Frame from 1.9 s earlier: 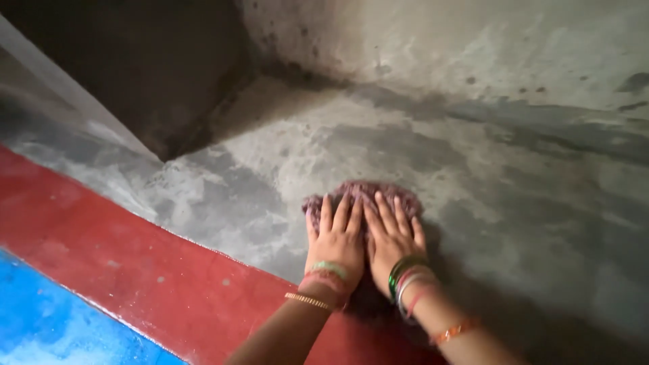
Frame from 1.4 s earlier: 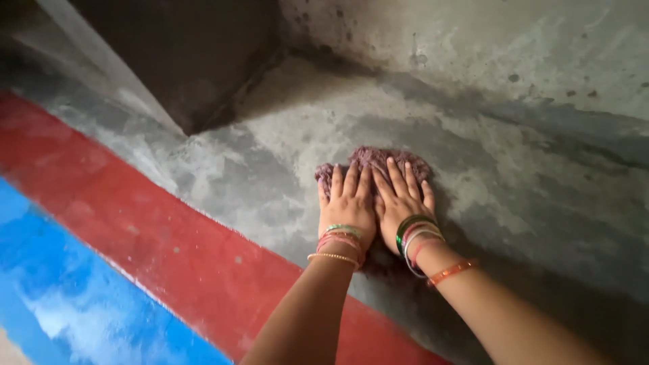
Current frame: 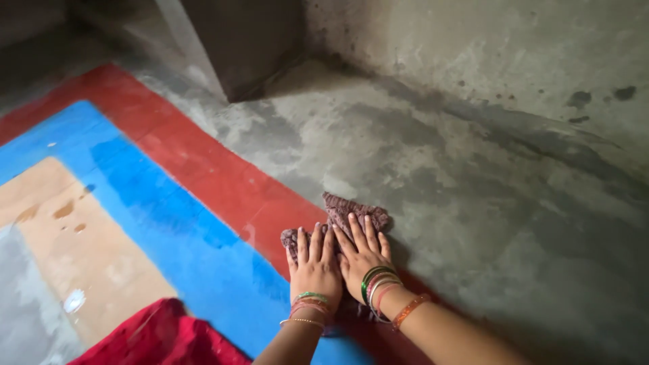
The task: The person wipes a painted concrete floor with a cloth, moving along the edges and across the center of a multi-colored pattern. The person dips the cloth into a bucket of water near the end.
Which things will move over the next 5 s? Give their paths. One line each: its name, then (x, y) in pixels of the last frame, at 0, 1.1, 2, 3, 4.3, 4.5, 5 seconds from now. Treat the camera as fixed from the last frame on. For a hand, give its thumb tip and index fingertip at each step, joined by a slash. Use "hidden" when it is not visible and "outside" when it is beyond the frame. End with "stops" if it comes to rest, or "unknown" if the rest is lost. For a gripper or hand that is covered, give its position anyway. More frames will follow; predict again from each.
mauve cleaning cloth: (340, 243) (277, 303) (234, 236) (200, 251) (153, 265) (137, 251) (107, 212)
left hand: (338, 259)/(327, 228) (276, 321)/(264, 302) (230, 241)/(219, 212) (198, 264)/(190, 235) (153, 282)/(128, 258) (142, 267)/(133, 241) (100, 211)/(94, 191)
right hand: (344, 259)/(337, 225) (293, 334)/(273, 299) (241, 241)/(234, 211) (204, 264)/(199, 232) (162, 283)/(158, 254) (132, 264)/(131, 237) (103, 212)/(102, 190)

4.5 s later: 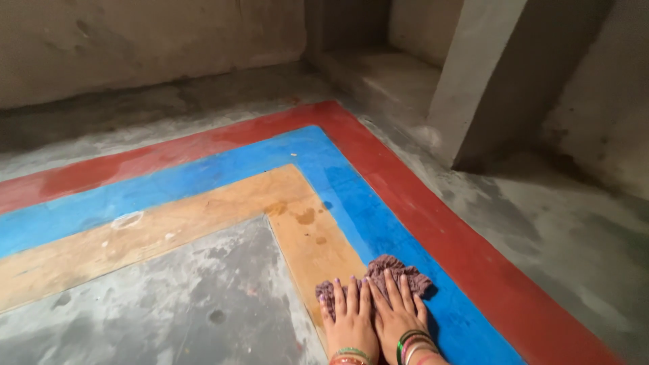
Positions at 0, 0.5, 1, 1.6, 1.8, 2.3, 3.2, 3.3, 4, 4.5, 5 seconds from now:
mauve cleaning cloth: (373, 296) (331, 240) (317, 233) (330, 293) (329, 321) (329, 350) (267, 261) (265, 251) (258, 262) (260, 314) outside
left hand: (372, 314)/(362, 282) (326, 236)/(322, 214) (316, 234)/(309, 212) (327, 302)/(319, 275) (329, 340)/(318, 304) outside/(311, 345) (263, 262)/(253, 237) (261, 249)/(252, 226) (253, 270)/(241, 246) (259, 328)/(240, 301) outside
right hand: (376, 311)/(371, 279) (330, 238)/(329, 215) (318, 236)/(314, 212) (332, 304)/(327, 271) (332, 344)/(326, 305) outside/(320, 343) (265, 261)/(260, 234) (263, 248)/(258, 221) (256, 268)/(250, 239) (264, 327)/(251, 293) outside/(262, 361)

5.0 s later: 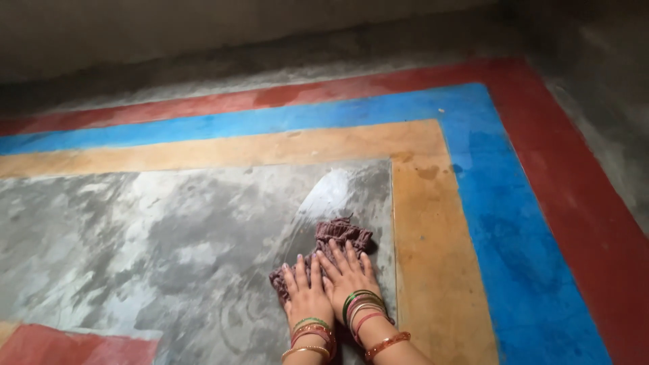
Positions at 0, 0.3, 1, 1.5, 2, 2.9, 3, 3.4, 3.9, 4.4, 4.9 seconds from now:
mauve cleaning cloth: (324, 272) (321, 267) (326, 187) (324, 170) (323, 172) (295, 225) (288, 236) (268, 249) (273, 219) (281, 192) (264, 209)
left hand: (327, 282)/(314, 258) (326, 276)/(318, 247) (326, 187)/(324, 168) (322, 169)/(321, 152) (323, 171)/(320, 155) (291, 229)/(295, 207) (285, 243)/(290, 219) (263, 265)/(260, 238) (269, 219)/(271, 199) (277, 189)/(277, 173) (260, 218)/(261, 196)
right hand: (326, 278)/(320, 250) (324, 272)/(322, 243) (325, 187)/(328, 166) (323, 169)/(327, 151) (321, 168)/(325, 152) (293, 227)/(300, 205) (284, 241)/(293, 217) (262, 265)/(270, 236) (266, 216)/(269, 195) (274, 188)/(279, 171) (256, 215)/(263, 194)

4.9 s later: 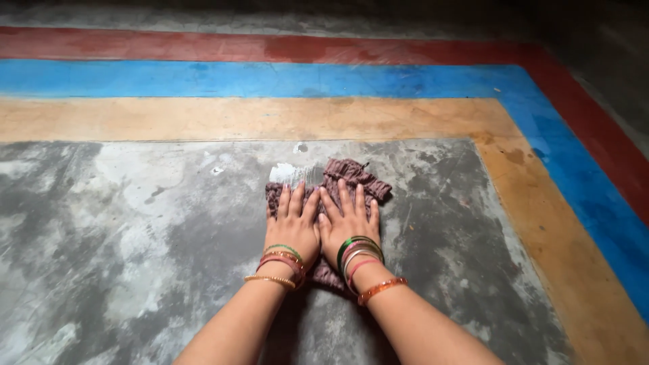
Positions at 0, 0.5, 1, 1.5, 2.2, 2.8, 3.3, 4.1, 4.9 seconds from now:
mauve cleaning cloth: (327, 208) (310, 293) (292, 339) (270, 272) (253, 214) (257, 249) (245, 342) outside (285, 288)
left hand: (318, 220)/(316, 190) (300, 310)/(299, 268) outside/(276, 330) (263, 274)/(253, 238) (247, 213)/(235, 187) (256, 262)/(244, 228) (247, 354)/(233, 314) outside/(264, 359) (283, 281)/(281, 244)
right hand: (322, 217)/(324, 187) (305, 311)/(307, 267) outside/(288, 332) (263, 273)/(261, 234) (246, 212)/(243, 182) (254, 261)/(252, 224) (243, 364)/(235, 314) outside/(280, 351) (286, 281)/(286, 234)

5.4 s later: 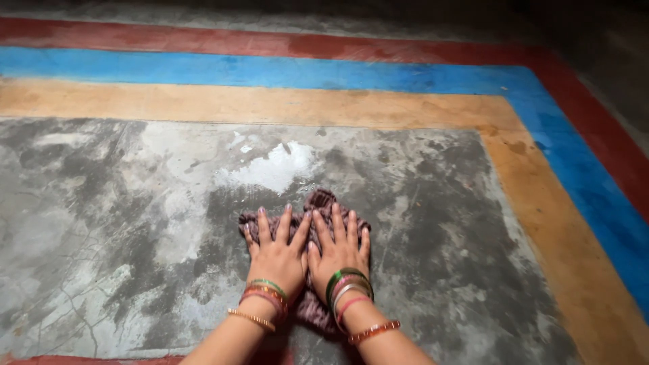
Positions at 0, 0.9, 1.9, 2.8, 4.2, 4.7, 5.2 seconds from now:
mauve cleaning cloth: (308, 248) (362, 327) (380, 235) (394, 285) (443, 323) (442, 324) (428, 285)
left hand: (308, 250)/(309, 214) (367, 348)/(370, 313) (380, 230)/(386, 201) (392, 292)/(398, 254) (415, 351)/(446, 340) (433, 346)/(435, 302) (420, 300)/(421, 263)
right hand: (313, 246)/(317, 211) (373, 362)/(379, 316) (386, 234)/(393, 201) (401, 297)/(412, 256) outside/(467, 343) (443, 342)/(462, 293) (432, 291)/(431, 255)

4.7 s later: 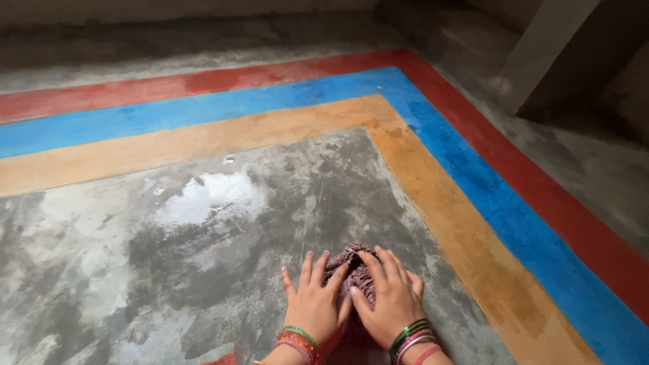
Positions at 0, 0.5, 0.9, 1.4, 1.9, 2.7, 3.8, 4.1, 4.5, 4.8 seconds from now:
mauve cleaning cloth: (353, 278) (346, 255) (340, 217) (349, 223) (379, 287) (389, 271) (393, 207) (397, 229) (403, 261) (411, 294)
left hand: (349, 296)/(346, 264) (343, 268)/(339, 239) (337, 226)/(335, 201) (349, 237)/(343, 213) (376, 312)/(371, 277) (386, 292)/(382, 262) (390, 218)/(386, 199) (395, 244)/(394, 221) (399, 277)/(400, 248) (403, 312)/(407, 280)
right hand: (355, 291)/(362, 251) (349, 258)/(344, 231) (342, 219)/(339, 198) (352, 233)/(349, 210) (380, 306)/(381, 271) (393, 285)/(391, 255) (393, 216)/(391, 198) (400, 240)/(401, 220) (405, 272)/(408, 247) (411, 307)/(416, 278)

